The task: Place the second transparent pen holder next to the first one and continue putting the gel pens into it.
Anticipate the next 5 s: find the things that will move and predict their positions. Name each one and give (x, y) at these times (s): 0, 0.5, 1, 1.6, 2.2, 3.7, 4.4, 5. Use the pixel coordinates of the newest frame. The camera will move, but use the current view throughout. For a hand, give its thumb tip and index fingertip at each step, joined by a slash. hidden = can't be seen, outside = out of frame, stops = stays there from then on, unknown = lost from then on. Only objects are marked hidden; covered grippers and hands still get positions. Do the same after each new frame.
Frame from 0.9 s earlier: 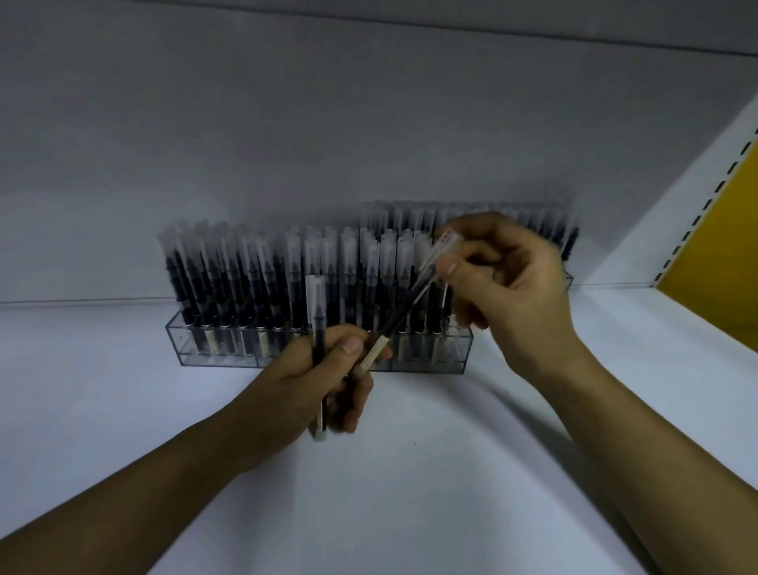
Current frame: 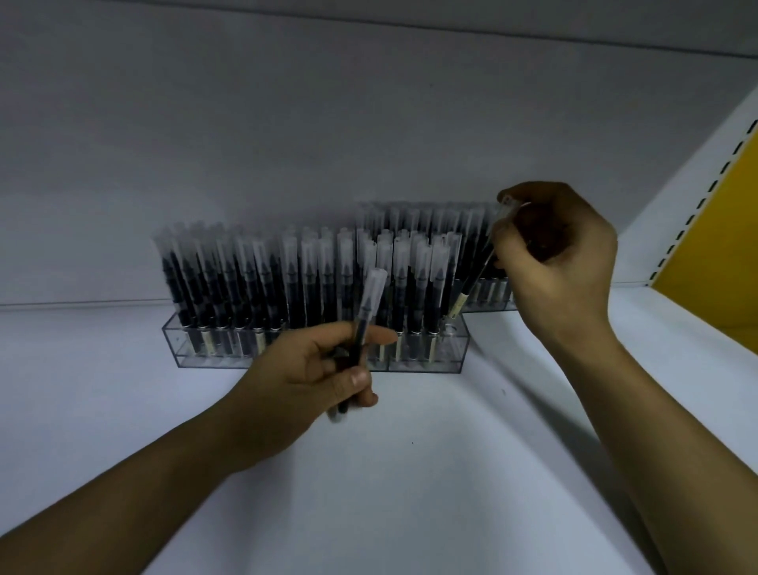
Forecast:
black gel pen with clear cap: (480, 263) (453, 294) (450, 296) (450, 296) hidden hidden hidden hidden
black gel pen with clear cap: (359, 339) (377, 348) (383, 346) (430, 294) (478, 273) hidden hidden hidden
transparent holder filled with pens: (315, 318) (315, 318) (315, 318) (315, 318) (315, 323) (277, 313) (200, 304) (198, 287)
left hand: (360, 373)/(390, 338) (376, 391)/(377, 361) (368, 377)/(382, 354) (361, 358)/(385, 331) (370, 393)/(386, 333) (335, 352)/(344, 320) (242, 310)/(254, 301) (251, 335)/(255, 285)
right hand: (504, 217)/(502, 200) (459, 255)/(455, 231) (457, 257)/(448, 245) (465, 239)/(471, 221) (511, 215)/(515, 197) (438, 269)/(435, 241) (431, 311)/(428, 270) (419, 335)/(413, 278)

